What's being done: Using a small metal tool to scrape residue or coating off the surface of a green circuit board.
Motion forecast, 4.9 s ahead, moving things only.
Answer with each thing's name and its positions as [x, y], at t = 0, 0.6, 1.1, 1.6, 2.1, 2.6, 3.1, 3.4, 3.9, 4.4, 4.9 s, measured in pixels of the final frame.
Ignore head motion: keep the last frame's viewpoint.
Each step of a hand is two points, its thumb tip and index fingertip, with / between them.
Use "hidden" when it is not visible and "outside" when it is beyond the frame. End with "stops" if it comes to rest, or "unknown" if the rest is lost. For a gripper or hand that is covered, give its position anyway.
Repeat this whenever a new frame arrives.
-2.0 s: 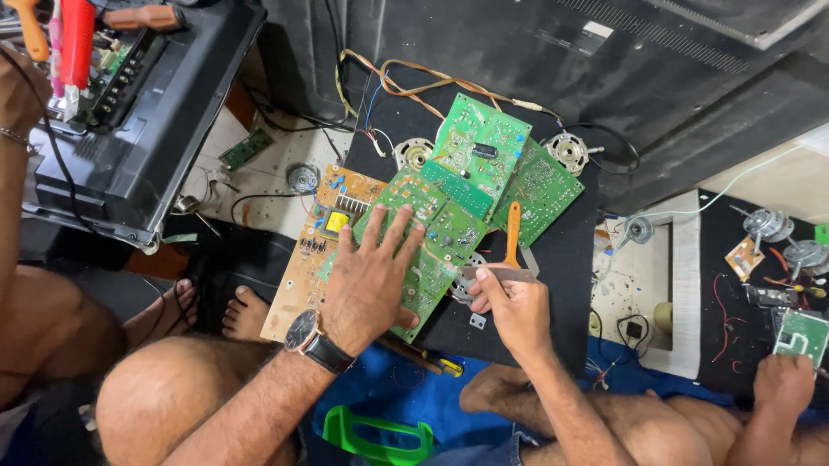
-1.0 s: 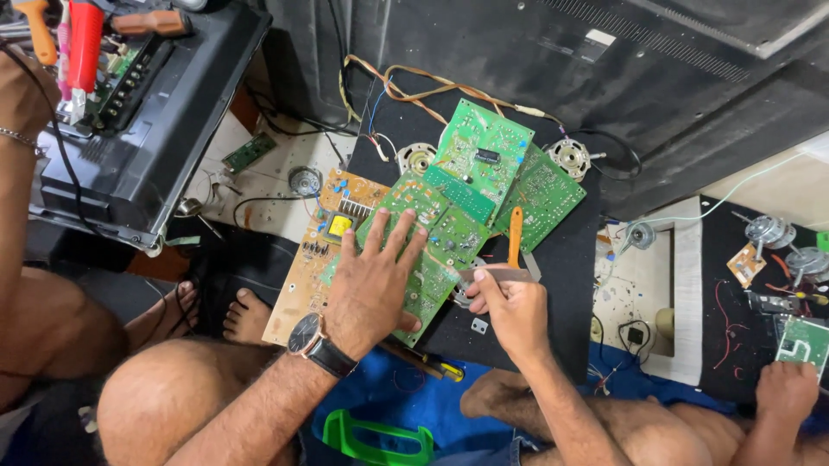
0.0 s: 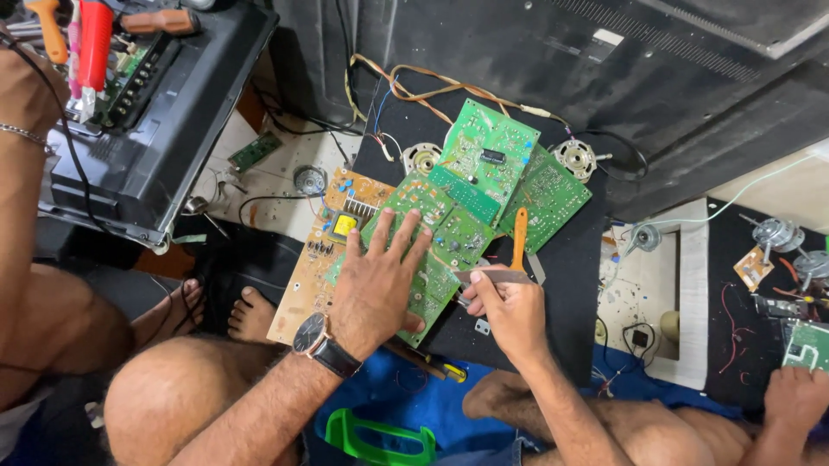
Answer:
flat metal scraper blade: [492, 276] [495, 272] [495, 272] [489, 275] [491, 273] [492, 271] [489, 272] [528, 257] [548, 255] [543, 261] [510, 269]
left hand: [423, 327]/[426, 231] [423, 326]/[426, 231] [423, 327]/[425, 231] [423, 328]/[425, 231] [422, 327]/[424, 230] [421, 328]/[423, 232] [421, 328]/[422, 231] [423, 328]/[426, 233] [450, 327]/[459, 266] [445, 328]/[469, 277] [435, 308]/[401, 210]
right hand: [476, 271]/[464, 288] [475, 270]/[463, 287] [475, 271]/[463, 287] [474, 272]/[462, 286] [473, 272]/[462, 286] [473, 270]/[462, 285] [473, 273]/[462, 289] [511, 255]/[499, 259] [534, 248]/[518, 253] [528, 254]/[513, 260] [493, 270]/[483, 274]

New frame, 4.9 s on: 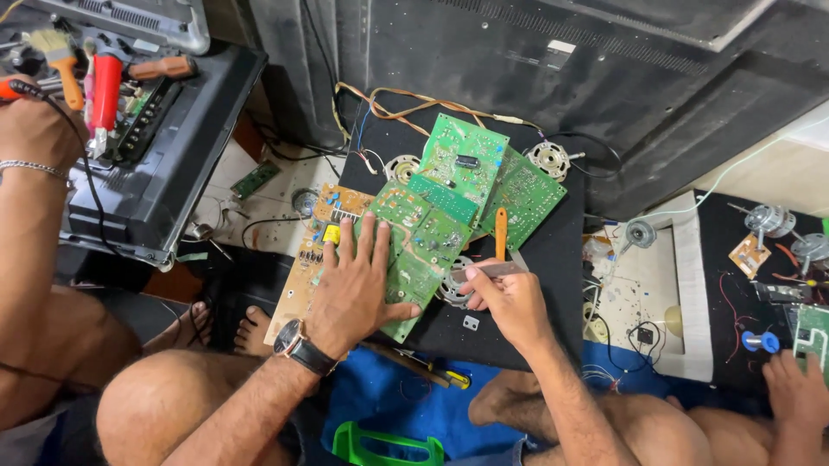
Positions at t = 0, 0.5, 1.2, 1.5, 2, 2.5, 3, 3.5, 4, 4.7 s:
right hand: [473, 272]/[464, 278] [464, 275]/[455, 287] [462, 275]/[451, 288] [461, 275]/[451, 289] [463, 274]/[453, 286] [463, 271]/[454, 284] [462, 273]/[452, 286] stops

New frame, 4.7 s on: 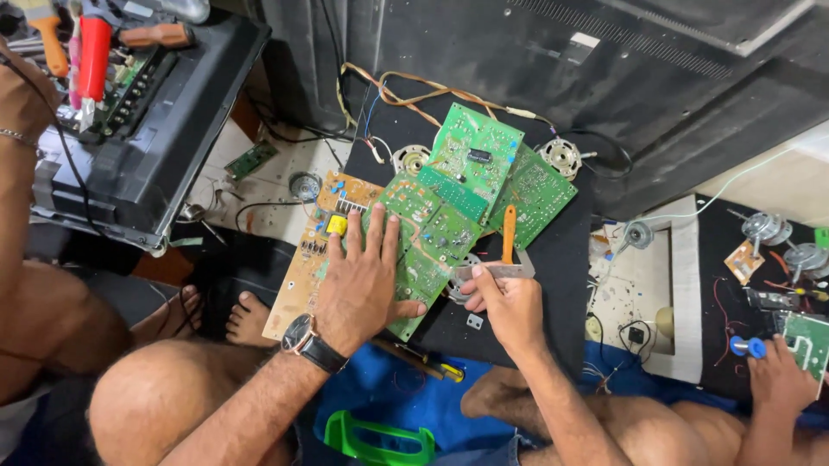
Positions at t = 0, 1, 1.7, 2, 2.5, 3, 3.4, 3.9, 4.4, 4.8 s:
green circuit board with copper stripe: [404, 256] [405, 258] [405, 254] [408, 258] [420, 258] [473, 265] [474, 255] [436, 166] [413, 175] [397, 192]
flat metal scraper blade: [495, 272] [490, 273] [490, 269] [514, 265] [547, 251] [602, 251] [607, 251] hidden hidden hidden
left hand: [427, 313]/[390, 217] [426, 310]/[391, 215] [427, 310]/[392, 213] [424, 272]/[383, 208] [416, 253]/[410, 217] [481, 263]/[490, 263] [472, 264]/[486, 250] [406, 133]/[398, 118] [370, 138]/[374, 145] [356, 149]/[372, 151]
right hand: [475, 272]/[461, 288] [473, 272]/[460, 291] [473, 270]/[459, 290] [497, 263]/[485, 265] [533, 245]/[517, 243] [584, 241]/[566, 239] [591, 241]/[574, 235] [543, 194]/[531, 169] [498, 187]/[486, 166] [476, 211]/[457, 192]

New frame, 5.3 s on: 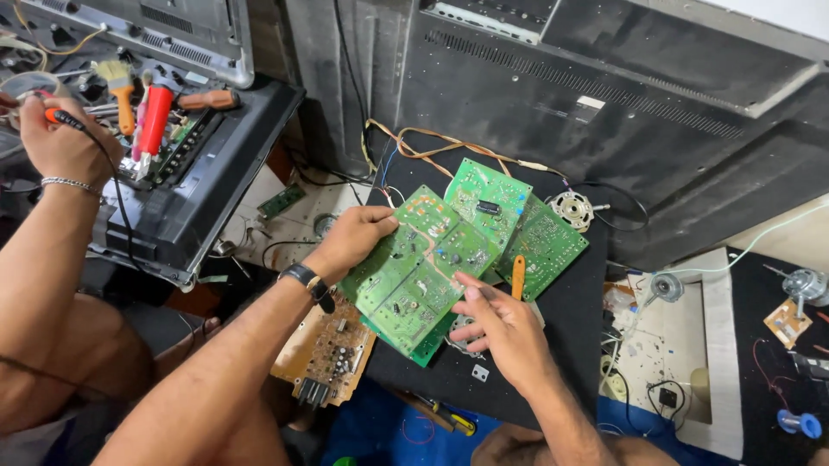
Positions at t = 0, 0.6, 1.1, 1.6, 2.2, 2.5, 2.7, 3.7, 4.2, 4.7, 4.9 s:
green circuit board with copper stripe: [418, 269] [412, 271] [409, 273] [410, 275] [409, 275] [403, 285] [406, 289] [433, 283] [469, 248] [453, 250] [454, 254]
flat metal scraper blade: hidden [487, 291] [481, 305] [475, 303] [476, 303] [488, 296] [493, 292] [523, 268] [572, 269] [546, 282] [544, 284]
left hand: [392, 225]/[404, 229] [392, 228]/[398, 223] [385, 228]/[390, 228] [388, 227]/[391, 233] [390, 220]/[392, 231] [400, 218]/[397, 241] [404, 215]/[385, 252] [405, 235]/[402, 260] [419, 233]/[424, 242] [415, 260]/[425, 263] [419, 269]/[428, 276]
right hand: [471, 294]/[457, 278] [481, 303]/[475, 315] [470, 314]/[492, 341] [467, 316]/[486, 340] [465, 313]/[485, 340] [472, 302]/[487, 338] [474, 296]/[481, 329] [534, 261]/[521, 297] [551, 262]/[548, 239] [522, 278]/[517, 260] [519, 279]/[515, 262]

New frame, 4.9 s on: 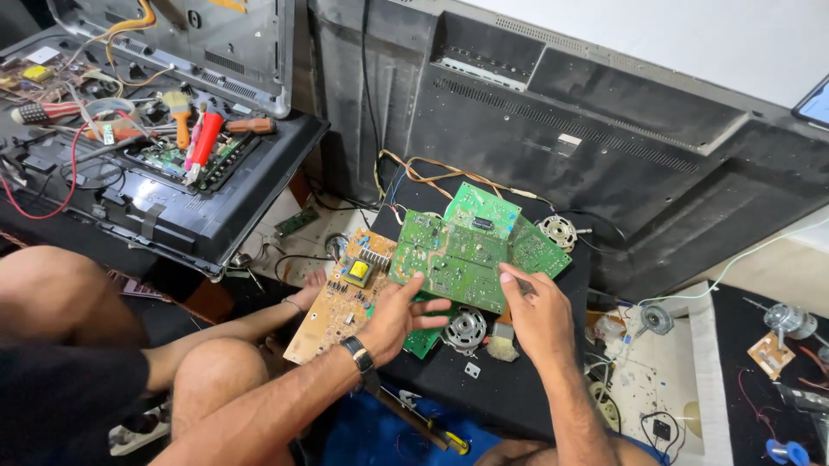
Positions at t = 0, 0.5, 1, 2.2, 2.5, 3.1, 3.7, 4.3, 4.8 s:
green circuit board with copper stripe: [448, 261] [448, 265] [449, 268] [440, 278] [444, 277] [439, 275] [413, 305] [418, 314] [420, 315]
flat metal scraper blade: [526, 287] [521, 289] [521, 286] [510, 280] [510, 271] [514, 294] [440, 389] [415, 404] [513, 333]
left hand: [418, 274]/[426, 283] [415, 285]/[426, 310] [416, 290]/[410, 303] [399, 266]/[385, 255] [404, 261]/[392, 252] [407, 248]/[394, 230] [427, 244]/[419, 240] [431, 258]/[418, 248] [411, 298]/[369, 303]
right hand: [503, 282]/[501, 270] [498, 281]/[497, 270] [498, 281]/[496, 271] [512, 269]/[495, 263] [513, 260]/[493, 255] [515, 285]/[489, 282] [446, 381]/[414, 376] [419, 393]/[391, 393] [507, 329]/[485, 320]

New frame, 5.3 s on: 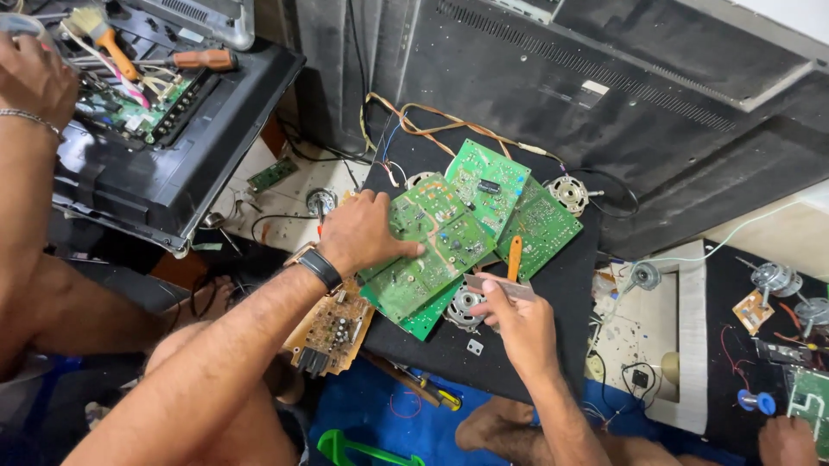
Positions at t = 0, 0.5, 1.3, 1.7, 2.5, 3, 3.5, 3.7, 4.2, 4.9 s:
green circuit board with copper stripe: [421, 250] [423, 245] [431, 259] [434, 260] stops
flat metal scraper blade: [500, 286] [499, 284] [503, 302] [501, 303] [503, 305] [500, 304] [502, 303] [502, 305] [507, 313] [500, 312]
left hand: [426, 249]/[378, 215] [420, 236]/[391, 199] [432, 261]/[406, 209] [433, 265]/[406, 213] stops
right hand: [484, 288]/[473, 280] [491, 283]/[474, 279] [484, 304]/[478, 297] [482, 303]/[473, 298] [486, 304]/[474, 302] [484, 301]/[471, 299] [487, 304]/[474, 300] [487, 305]/[475, 300] [491, 310]/[477, 307] [482, 307]/[474, 302]

